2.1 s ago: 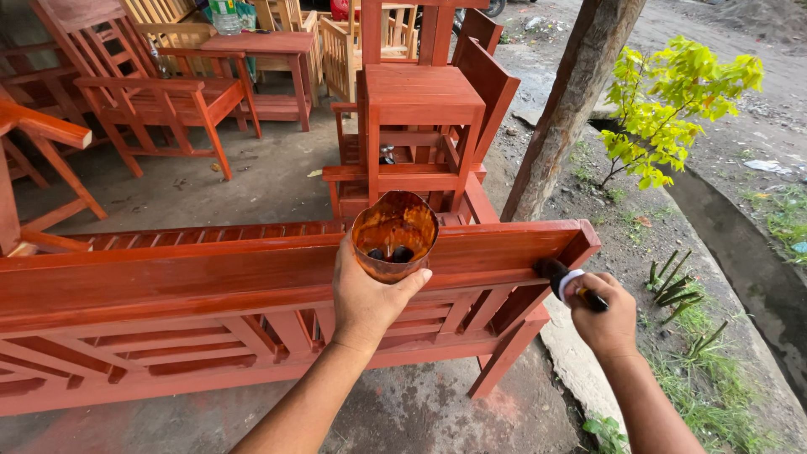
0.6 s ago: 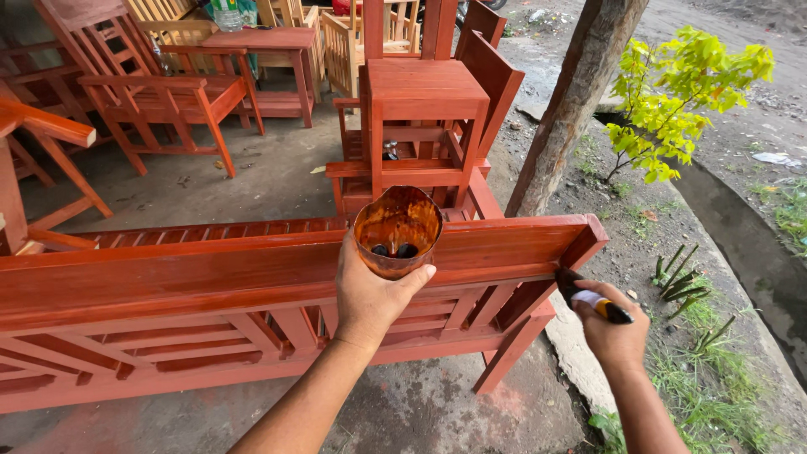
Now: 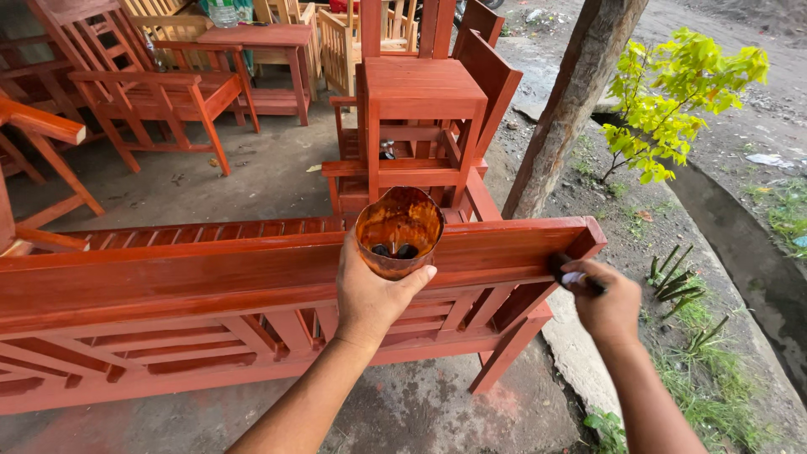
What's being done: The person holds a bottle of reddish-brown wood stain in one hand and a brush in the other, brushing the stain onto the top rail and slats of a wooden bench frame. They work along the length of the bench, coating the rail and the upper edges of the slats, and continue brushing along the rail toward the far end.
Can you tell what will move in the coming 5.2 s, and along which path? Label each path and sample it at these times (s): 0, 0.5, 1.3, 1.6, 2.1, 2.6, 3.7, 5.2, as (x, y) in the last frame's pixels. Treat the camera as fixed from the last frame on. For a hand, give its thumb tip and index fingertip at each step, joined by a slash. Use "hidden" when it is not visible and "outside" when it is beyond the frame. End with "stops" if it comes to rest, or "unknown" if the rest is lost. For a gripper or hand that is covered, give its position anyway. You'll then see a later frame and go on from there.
cut plastic bottle of wood stain: (398, 233) (401, 234) (403, 236) (404, 231) (374, 222) (365, 226) (303, 210) outside
paintbrush with black and yellow handle: (574, 276) (570, 270) (568, 291) (580, 287) (510, 280) (568, 282) (569, 225) (69, 260)
left hand: (432, 269)/(378, 223) (431, 269)/(378, 219) (435, 271)/(383, 223) (435, 266)/(382, 219) (409, 257)/(355, 212) (402, 260)/(345, 218) (350, 239)/(285, 203) outside
right hand: (575, 278)/(570, 262) (566, 276)/(561, 263) (569, 301)/(559, 290) (567, 280)/(583, 279) (498, 274)/(507, 268) (561, 281)/(571, 274) (558, 219)/(569, 210) (49, 266)/(52, 252)

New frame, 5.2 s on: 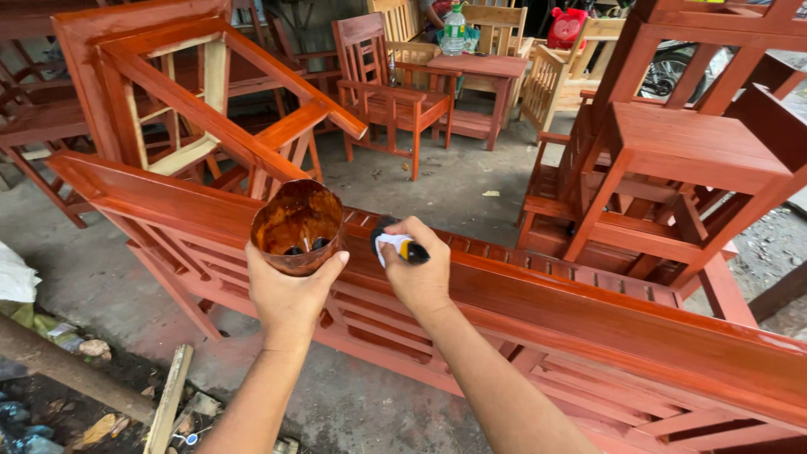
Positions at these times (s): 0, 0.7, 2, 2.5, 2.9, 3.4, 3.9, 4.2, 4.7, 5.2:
cut plastic bottle of wood stain: (299, 228) (377, 231) (318, 236) (308, 237) (329, 238) (322, 234) (269, 236) (284, 235) (343, 247) (295, 240)
paintbrush with black and yellow handle: (397, 245) (491, 302) (418, 300) (461, 300) (451, 296) (462, 305) (340, 284) (394, 297) (561, 351) (465, 325)
left hand: (344, 252)/(276, 227) (418, 260)/(357, 225) (360, 262)/(297, 230) (350, 260)/(287, 231) (368, 264)/(308, 234) (361, 257)/(305, 229) (310, 257)/(254, 235) (322, 257)/(264, 234) (382, 270)/(324, 241) (334, 263)/(275, 238)
right hand: (384, 245)/(390, 235) (485, 308)/(492, 294) (410, 309)/(400, 299) (451, 305)/(453, 297) (447, 307)/(445, 292) (452, 316)/(454, 304) (337, 293)/(328, 281) (394, 310)/(384, 295) (548, 355)/(552, 342) (467, 337)/(456, 325)

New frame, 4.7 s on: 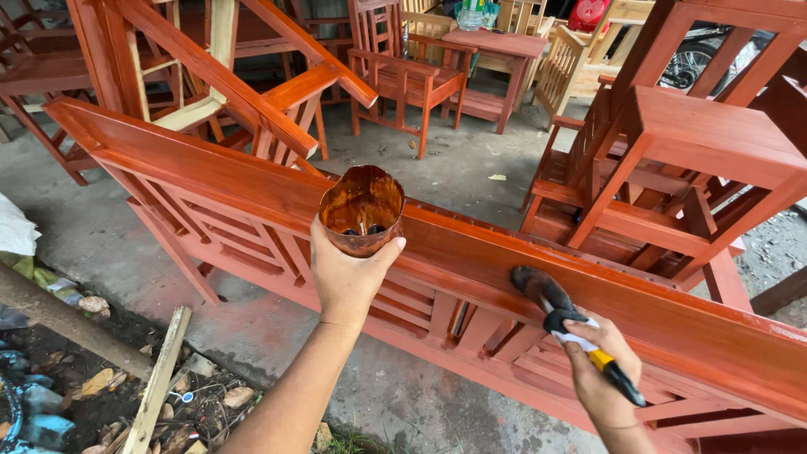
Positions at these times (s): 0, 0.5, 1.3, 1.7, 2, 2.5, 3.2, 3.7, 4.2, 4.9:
cut plastic bottle of wood stain: (361, 212) (311, 203) (198, 207) (243, 200) (280, 198) (357, 209) (315, 197) (245, 187) (201, 194) (249, 187)
paintbrush with black and yellow handle: (575, 332) (478, 301) (293, 224) (317, 238) (369, 257) (519, 316) (505, 315) (354, 268) (290, 238) (421, 267)
left hand: (400, 238)/(341, 205) (350, 228)/(290, 200) (243, 222)/(181, 209) (285, 218)/(228, 203) (322, 217)/(262, 193) (397, 232)/(335, 205) (356, 217)/(294, 193) (288, 206)/(228, 189) (246, 208)/(180, 197) (290, 202)/(234, 188)
right hand: (560, 335)/(566, 322) (479, 313)/(469, 300) (293, 235)/(281, 222) (317, 249)/(310, 233) (370, 268)/(363, 252) (517, 326)/(515, 311) (500, 325)/(490, 319) (353, 287)/(338, 279) (290, 248)/(276, 239) (416, 277)/(415, 261)

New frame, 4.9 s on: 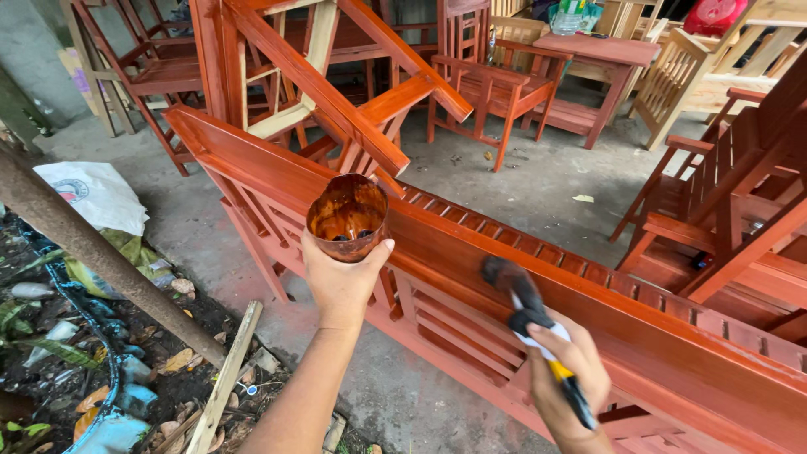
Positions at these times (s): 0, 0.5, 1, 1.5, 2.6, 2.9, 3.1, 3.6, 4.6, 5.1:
cut plastic bottle of wood stain: (347, 218) (331, 213) (273, 217) (344, 203) (558, 250) (518, 241) (515, 240) (518, 241) (532, 246) (465, 223)
paintbrush with black and yellow handle: (540, 335) (523, 326) (381, 244) (437, 277) outside outside outside outside outside (720, 297)
left hand: (389, 240)/(330, 217) (374, 235)/(315, 217) (318, 236)/(256, 223) (390, 226)/(325, 198) (618, 299)/(523, 235) (572, 287)/(484, 232) (573, 286)/(482, 229) (575, 288)/(484, 232) (587, 295)/(496, 231) (515, 265)/(432, 212)
right hand: (530, 345)/(534, 330) (511, 335)/(517, 322) (378, 255)/(368, 240) (434, 291)/(428, 274) outside (787, 355)/(784, 328) (794, 363)/(790, 336) outside outside (695, 312)/(692, 276)

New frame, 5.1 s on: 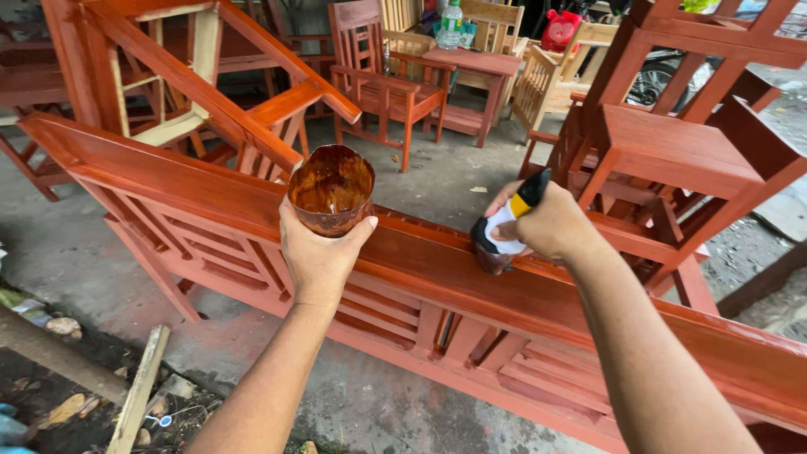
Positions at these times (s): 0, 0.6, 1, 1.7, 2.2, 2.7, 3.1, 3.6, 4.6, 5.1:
cut plastic bottle of wood stain: (330, 190) (245, 177) (219, 180) (224, 178) (218, 175) (319, 171) (467, 183) (589, 221) (660, 246) (803, 335)
paintbrush with black and yellow handle: (508, 224) (382, 182) (338, 174) (345, 173) (343, 143) (434, 202) (618, 280) outside outside outside
left hand: (372, 218)/(305, 184) (290, 199)/(220, 172) (265, 201)/(195, 177) (268, 200)/(196, 176) (265, 196)/(195, 173) (359, 196)/(297, 167) (503, 218)/(443, 177) (631, 266)/(556, 207) (706, 296)/(622, 227) outside/(758, 301)
right hand: (495, 237)/(492, 214) (372, 179)/(379, 161) (324, 173)/(330, 157) (346, 187)/(335, 168) (330, 138)/(344, 122) (428, 194)/(440, 186) (609, 275)/(626, 264) outside outside outside

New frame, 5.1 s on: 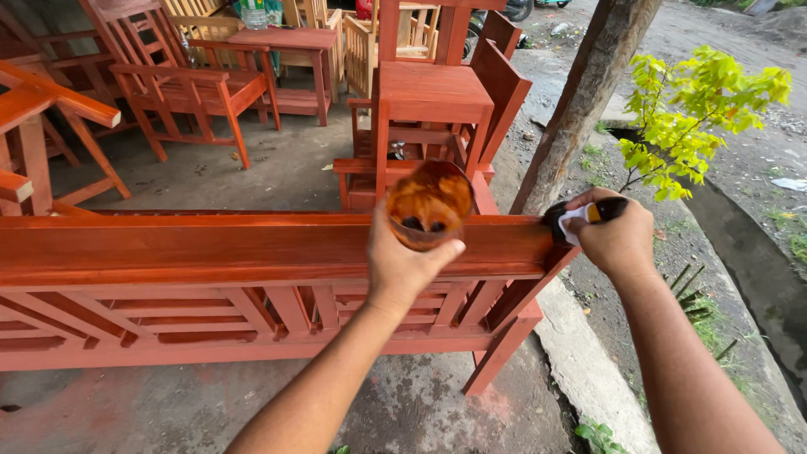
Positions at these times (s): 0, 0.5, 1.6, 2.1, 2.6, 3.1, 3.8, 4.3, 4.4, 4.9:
cut plastic bottle of wood stain: (427, 206) (496, 285) (495, 283) (500, 291) (468, 283) (459, 276) (464, 266) (466, 266) (467, 265) (472, 262)
paintbrush with black and yellow handle: (581, 219) (609, 234) (532, 289) (597, 302) (582, 279) (547, 287) (575, 275) (561, 288) (560, 287) (554, 281)
left hand: (459, 242)/(404, 191) (500, 318)/(471, 252) (508, 322)/(482, 262) (500, 329)/(482, 268) (472, 317)/(456, 263) (460, 310)/(446, 256) (467, 301)/(451, 245) (470, 304)/(450, 247) (470, 303)/(451, 247) (475, 299)/(456, 240)
right hand: (568, 223)/(575, 209) (595, 257)/(591, 227) (539, 310)/(524, 298) (598, 304)/(615, 292) (576, 278)/(587, 278) (531, 288)/(539, 286) (563, 275)/(569, 269) (553, 289)/(560, 286) (554, 286)/(560, 283) (548, 275)/(557, 274)

